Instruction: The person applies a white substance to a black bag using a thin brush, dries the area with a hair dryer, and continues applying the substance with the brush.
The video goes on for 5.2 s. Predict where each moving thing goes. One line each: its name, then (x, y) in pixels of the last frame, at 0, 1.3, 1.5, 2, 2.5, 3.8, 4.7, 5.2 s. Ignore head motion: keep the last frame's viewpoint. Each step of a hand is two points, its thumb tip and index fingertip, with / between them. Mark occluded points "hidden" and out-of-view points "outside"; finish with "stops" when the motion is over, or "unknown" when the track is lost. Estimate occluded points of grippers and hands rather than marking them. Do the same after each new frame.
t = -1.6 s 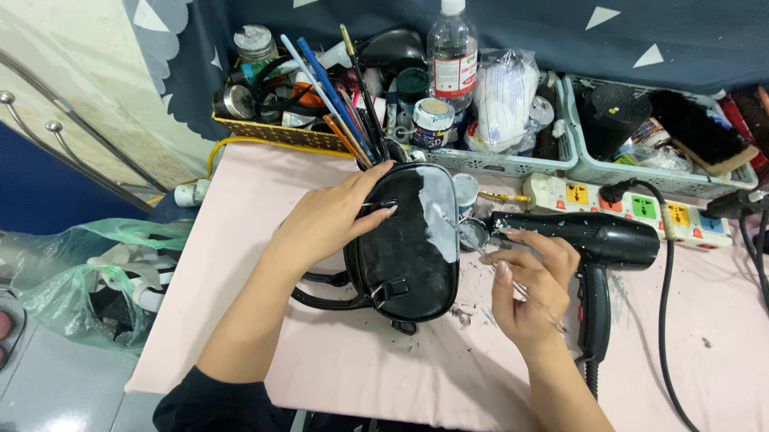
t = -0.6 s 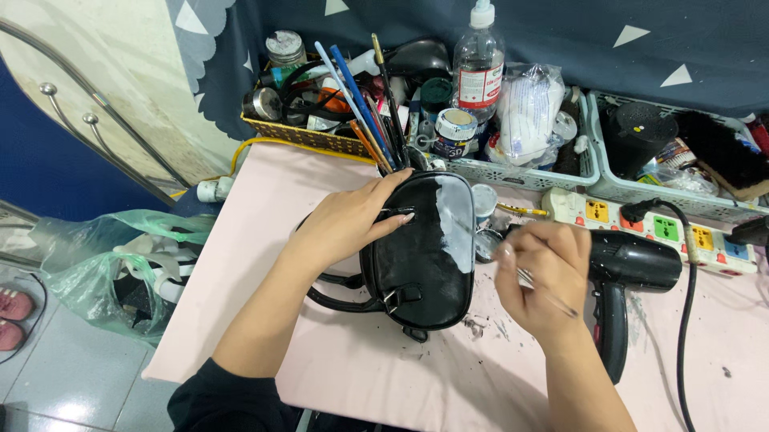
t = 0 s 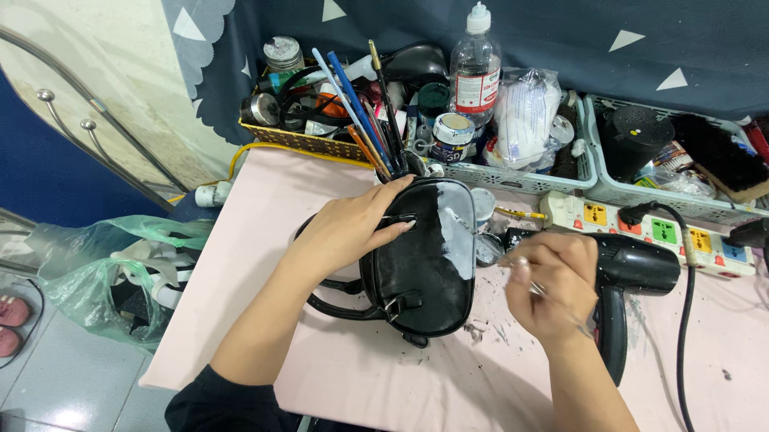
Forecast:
black handbag: (422, 258) (431, 294) (427, 286) stops
thin clear-handled paintbrush: (523, 276) (571, 253) (560, 267) (556, 294) (503, 337) (537, 334) (519, 343) (538, 352)
left hand: (405, 230)/(406, 175) (394, 245)/(395, 212) (389, 249)/(385, 217) stops
right hand: (515, 251)/(520, 266) (608, 255)/(601, 264) (589, 267)/(585, 272) (566, 298)/(564, 295) (503, 335)/(505, 331) (539, 316)/(543, 330) (515, 321)/(520, 339) (529, 325)/(531, 339)

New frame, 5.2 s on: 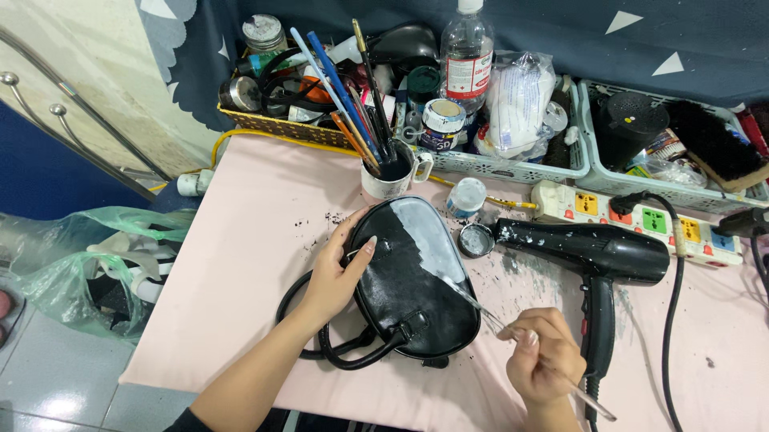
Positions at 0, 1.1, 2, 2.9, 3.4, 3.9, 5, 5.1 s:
thin clear-handled paintbrush: (525, 346) (533, 270) (536, 289) (541, 301) (547, 299) (533, 308) (547, 310) (534, 309)
right hand: (517, 318)/(519, 332) (524, 256)/(528, 269) (510, 273)/(524, 284) (515, 280)/(534, 293) (519, 282)/(537, 296) (513, 291)/(534, 303) (524, 293)/(537, 300) (523, 293)/(535, 299)

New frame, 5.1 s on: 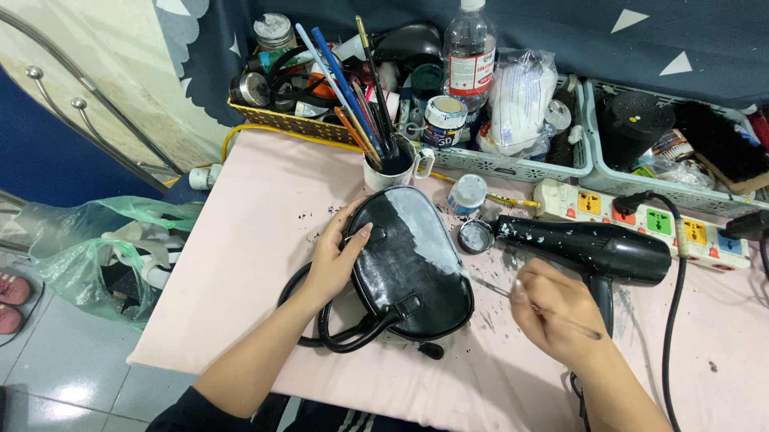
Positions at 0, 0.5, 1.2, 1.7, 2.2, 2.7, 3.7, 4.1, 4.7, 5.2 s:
thin clear-handled paintbrush: (526, 302) (529, 298) (547, 278) (501, 301) stops
black hair dryer: (595, 248) (595, 248) (595, 248) (595, 248) (591, 245) (647, 214) (551, 194) (541, 197) (530, 229) (521, 188)
right hand: (516, 287)/(527, 293) (519, 277)/(532, 295) (543, 287)/(549, 282) (537, 315)/(534, 293) (594, 300)/(596, 300) (632, 285)/(664, 271) (588, 257)/(614, 216) (580, 259)/(606, 228) (598, 284)/(610, 246) (569, 247)/(592, 221)

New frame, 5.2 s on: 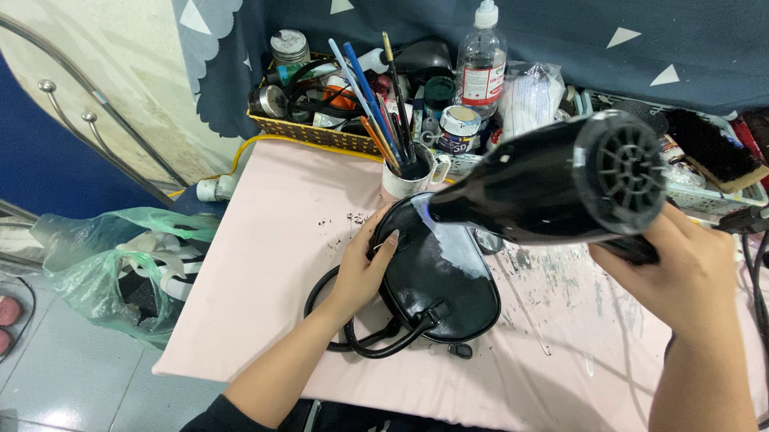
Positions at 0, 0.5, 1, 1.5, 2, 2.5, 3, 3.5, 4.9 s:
black hair dryer: (559, 186) (586, 226) (598, 231) (624, 230) (608, 204) (606, 217) (614, 189) (602, 168) (589, 182)
right hand: (593, 243)/(616, 218) (627, 285)/(647, 256) (647, 291)/(661, 256) (660, 297)/(673, 266) (644, 271)/(661, 237) (640, 273)/(649, 234) (639, 256)/(659, 225) (624, 241)/(650, 211) (612, 248)/(639, 216)

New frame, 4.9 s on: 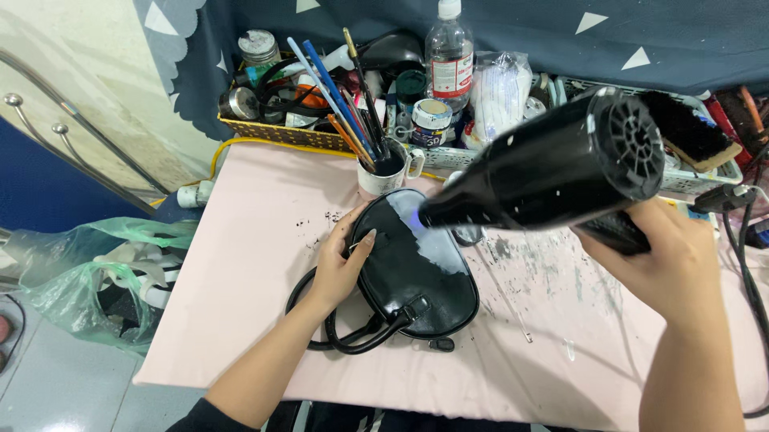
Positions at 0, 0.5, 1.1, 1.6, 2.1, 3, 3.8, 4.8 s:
thin clear-handled paintbrush: (502, 286) (502, 286) (502, 286) (502, 286) (502, 286) (502, 286) (507, 279) (526, 248)
black hair dryer: (556, 168) (564, 186) (574, 194) (549, 191) (586, 228) (593, 241) stops
right hand: (581, 233)/(606, 199) (597, 247)/(618, 206) (610, 258)/(627, 222) (589, 249)/(607, 207) (626, 284)/(645, 251) (588, 291)/(602, 288) (517, 289)/(520, 282) (534, 258)/(530, 251)

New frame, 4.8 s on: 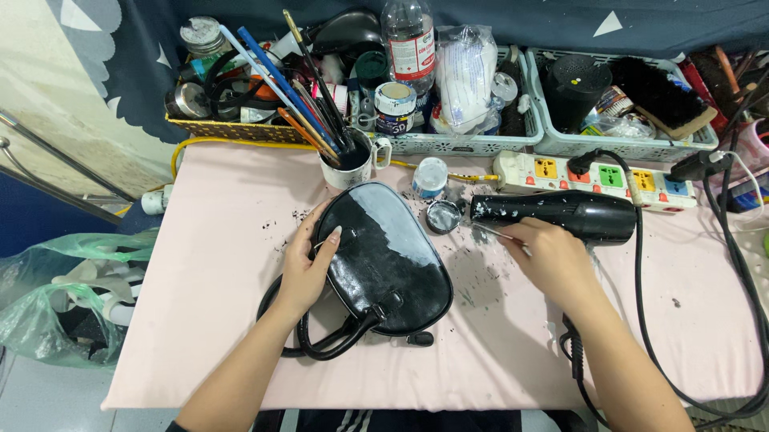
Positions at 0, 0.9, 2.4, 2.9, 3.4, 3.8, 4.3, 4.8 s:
black handbag: (382, 260) (383, 254) (381, 241) stops
thin clear-handled paintbrush: (495, 234) (537, 222) (522, 288) (516, 296) (509, 297) (487, 289) (477, 286) (479, 286)
left hand: (338, 233)/(330, 202) (347, 246)/(313, 191) (346, 239)/(323, 193) stops
right hand: (506, 242)/(502, 234) (579, 328)/(555, 238) (521, 282)/(525, 283) (507, 288)/(499, 282) (503, 284)/(505, 285) (497, 286)/(498, 287) (488, 287)/(492, 286) (490, 282)/(493, 284)

